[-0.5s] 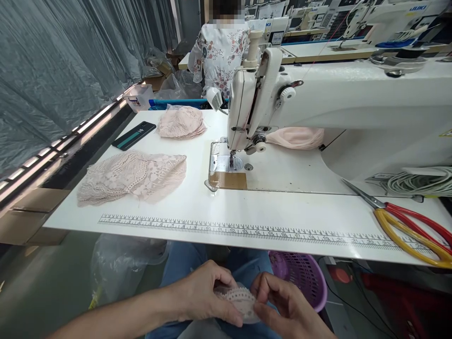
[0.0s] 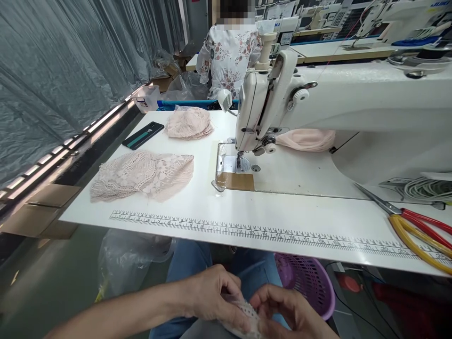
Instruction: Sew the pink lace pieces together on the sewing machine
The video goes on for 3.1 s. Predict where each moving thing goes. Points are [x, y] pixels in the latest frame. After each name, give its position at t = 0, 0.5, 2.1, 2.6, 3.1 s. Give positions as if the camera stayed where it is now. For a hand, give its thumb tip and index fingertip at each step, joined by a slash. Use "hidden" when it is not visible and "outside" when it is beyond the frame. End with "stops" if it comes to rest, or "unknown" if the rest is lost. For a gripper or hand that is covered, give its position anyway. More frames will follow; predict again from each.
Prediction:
pink lace piece: [244, 320] [249, 327] [239, 322] [232, 309] [199, 203]
left hand: outside/[235, 324] [253, 334]/[234, 322] [232, 338]/[228, 323] [241, 331]/[231, 318] [221, 182]/[212, 179]

